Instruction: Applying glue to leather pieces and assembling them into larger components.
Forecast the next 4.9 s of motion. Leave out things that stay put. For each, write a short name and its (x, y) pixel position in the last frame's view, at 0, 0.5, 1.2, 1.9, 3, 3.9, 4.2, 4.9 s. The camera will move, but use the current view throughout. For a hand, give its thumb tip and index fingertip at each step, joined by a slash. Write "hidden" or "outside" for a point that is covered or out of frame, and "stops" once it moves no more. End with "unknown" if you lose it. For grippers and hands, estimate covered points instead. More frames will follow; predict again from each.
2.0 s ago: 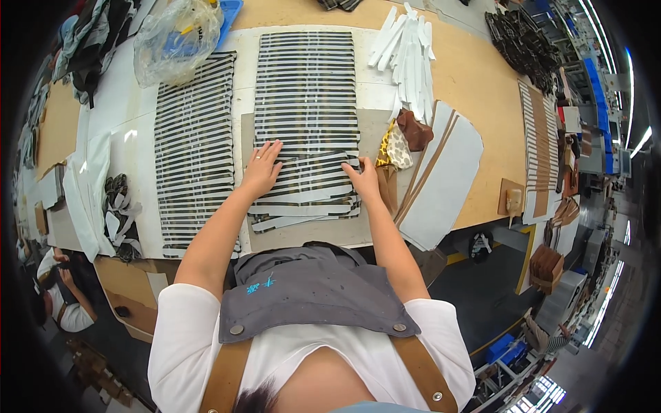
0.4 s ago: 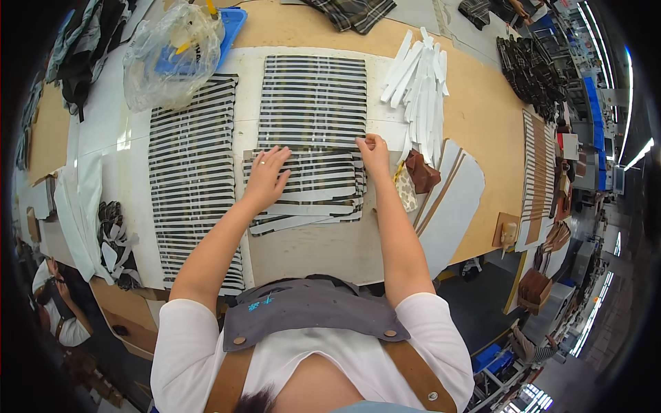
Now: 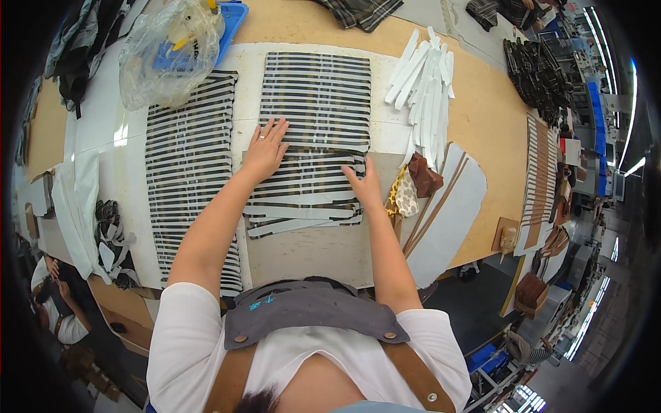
batch of striped strips: (308, 178) (345, 186) (329, 223) (304, 209) hidden hidden hidden hidden
batch of striped strips: (316, 124) (316, 124) (316, 124) (316, 124) (373, 138) hidden hidden hidden
batch of striped strips: (317, 74) (317, 74) (317, 74) (317, 74) (317, 74) (317, 89) (311, 89) (323, 210)
left hand: (285, 144)/(286, 122) (284, 134)/(281, 114) (292, 154)/(298, 143) (265, 139)/(278, 129) (283, 111)/(280, 94) (242, 179)/(242, 165) (237, 186)/(237, 171) (213, 230)/(212, 217)
right hand: (346, 165)/(361, 159) (393, 187)/(399, 181) (383, 219)/(387, 211) (359, 194)/(365, 180) (426, 135)/(428, 134) (359, 68)/(371, 72) (363, 74)/(366, 76) (388, 149)/(391, 144)

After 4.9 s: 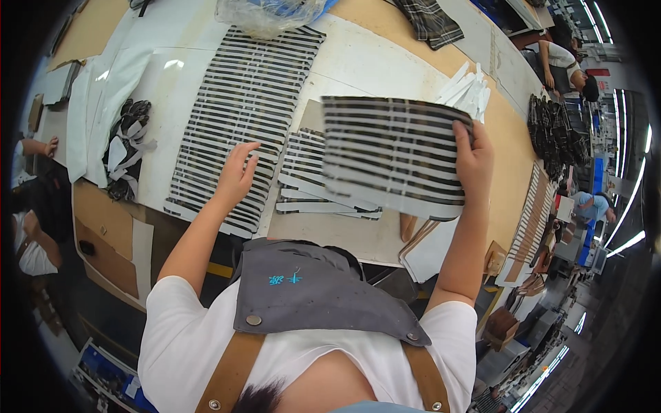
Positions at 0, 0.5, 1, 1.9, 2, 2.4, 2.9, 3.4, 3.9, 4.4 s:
batch of striped strips: (395, 155) (335, 173) hidden hidden hidden hidden hidden hidden hidden hidden
batch of striped strips: (201, 196) (201, 196) (225, 205) (331, 182) hidden hidden hidden hidden hidden hidden
batch of striped strips: (227, 139) (227, 139) (227, 139) (227, 139) (227, 139) (227, 139) (232, 168) (226, 171) (224, 178) hidden
batch of striped strips: (251, 91) (251, 91) (251, 91) (251, 91) (251, 91) (251, 91) (251, 91) (251, 91) (251, 91) (245, 132)
left hand: (255, 158)/(258, 146) (222, 194)/(220, 182) (204, 193)/(202, 174) (204, 173)/(201, 157) (203, 174)/(201, 157) (199, 162)/(206, 142) (210, 147)/(227, 132) (221, 145)/(231, 130) (213, 120)/(223, 109) (224, 95)/(236, 86)
right hand: (454, 125)/(454, 124) (346, 173)/(349, 167) (251, 210)/(258, 207) (367, 185)/(379, 171) (318, 193)/(324, 176) (260, 186)/(273, 170) (265, 170)/(284, 170) (267, 178)/(273, 175) (275, 180)/(278, 171) (289, 120)/(311, 122)

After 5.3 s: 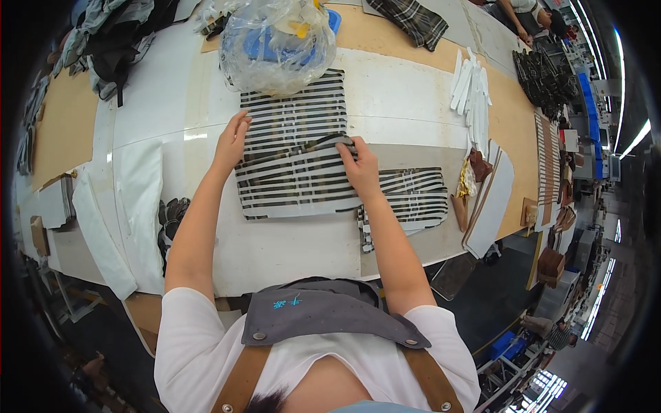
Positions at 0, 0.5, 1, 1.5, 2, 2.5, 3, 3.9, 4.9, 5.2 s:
batch of striped strips: (294, 126) (296, 166) (312, 208) (331, 246) (361, 263) (407, 217) hidden hidden hidden hidden
bunch of striped strips: (305, 98) (311, 101) (315, 145) (316, 180) (311, 179) (306, 271) (394, 323) (171, 295) (414, 278) (378, 250)
left hand: (248, 125)/(251, 114) (289, 111)/(297, 96) (307, 123)/(310, 112) (354, 156)/(342, 152) (275, 133)/(272, 128) (276, 191)/(267, 174) (376, 232)/(358, 200) (59, 286)/(83, 219) (374, 223)/(366, 220) (300, 187)/(295, 190)
right hand: (341, 149)/(346, 144) (332, 136)/(341, 135) (350, 178)/(353, 175) (356, 218)/(360, 207) (389, 241)/(393, 233) (435, 205)/(458, 179) (385, 237)/(383, 219) (443, 192)/(450, 187) (410, 231)/(408, 224) (448, 215)/(445, 209)

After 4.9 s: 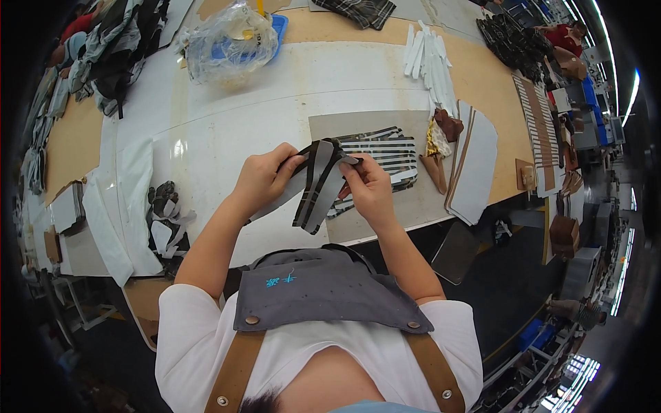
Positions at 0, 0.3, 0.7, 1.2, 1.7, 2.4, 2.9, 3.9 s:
pile of grey-backed plaid strips: (384, 160) (384, 160) (384, 160) (384, 160) (384, 160) (364, 173) (312, 186) (252, 216)
bunch of striped strips: (308, 181) (242, 147) (336, 134) (355, 153) (371, 157) hidden hidden hidden
left hand: (298, 160)/(293, 160) (224, 129)/(224, 135) (325, 112)/(327, 115) (353, 131)/(345, 130) (369, 156)/(359, 153) (348, 157)/(336, 148) (299, 196)/(299, 179) (250, 237)/(246, 229)
right hand: (343, 168)/(340, 162) (394, 156)/(390, 152) (408, 167)/(408, 166) (369, 200)/(359, 206) (366, 164)/(358, 177) (376, 196)/(368, 205) (336, 206)/(334, 203) (375, 250)/(373, 250)

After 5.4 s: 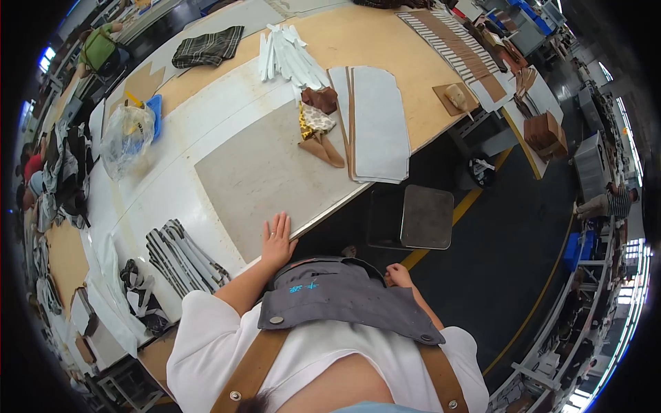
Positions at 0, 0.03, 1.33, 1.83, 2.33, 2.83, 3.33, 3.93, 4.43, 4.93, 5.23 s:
stack of grey-backed brown leather panels: (372, 124) (372, 124) (369, 112) (373, 116) (389, 110) (388, 111) (387, 111) (384, 115) stops
glue squeeze bottle: (456, 99) (456, 99) (456, 99) (456, 99) (456, 99) (456, 99) (456, 99) (456, 99) (456, 99) (451, 97) (457, 79)
left hand: (296, 242)/(287, 218) (296, 242)/(286, 217) (359, 150)/(342, 143) (349, 129)/(330, 126) (361, 116)/(348, 107) (363, 116)/(353, 110) (378, 115)/(368, 103) (363, 123)/(358, 116) (363, 122)/(360, 113) (360, 113)/(357, 110) (365, 113)/(363, 111)
right hand: (382, 267)/(381, 269) (388, 266)/(387, 268) (397, 132)/(400, 131) (395, 123)/(391, 117) (408, 98)/(404, 91) (410, 101)/(411, 102) (405, 92)/(400, 84) (407, 111)/(403, 94) (452, 102)/(448, 99) (447, 98)/(453, 90) (453, 74)/(449, 78)

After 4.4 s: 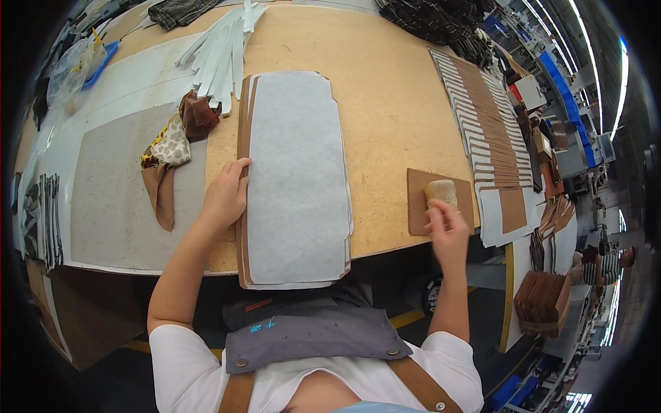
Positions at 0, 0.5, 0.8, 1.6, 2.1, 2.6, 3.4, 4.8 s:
glue squeeze bottle: (441, 198) (438, 203) (462, 178) (340, 61) (300, 76) (278, 84) (284, 90) (259, 100)
leopard-print cloth: (167, 145) (167, 145) (167, 145) (167, 145) (167, 145) (167, 145) (166, 139) (201, 150)
left hand: (244, 178)/(248, 161) (246, 161)/(246, 155) (255, 164)/(253, 160) (254, 165)/(246, 152) (209, 127)/(193, 118) (208, 132)/(194, 120) (162, 142)/(153, 138) (193, 158)/(198, 140)
right hand: (428, 216)/(427, 206) (429, 202)/(449, 193) (462, 167)/(454, 170) (350, 47)/(336, 57) (314, 71)/(297, 75) (295, 73)/(277, 83) (307, 75)/(281, 85) (265, 93)/(266, 86)

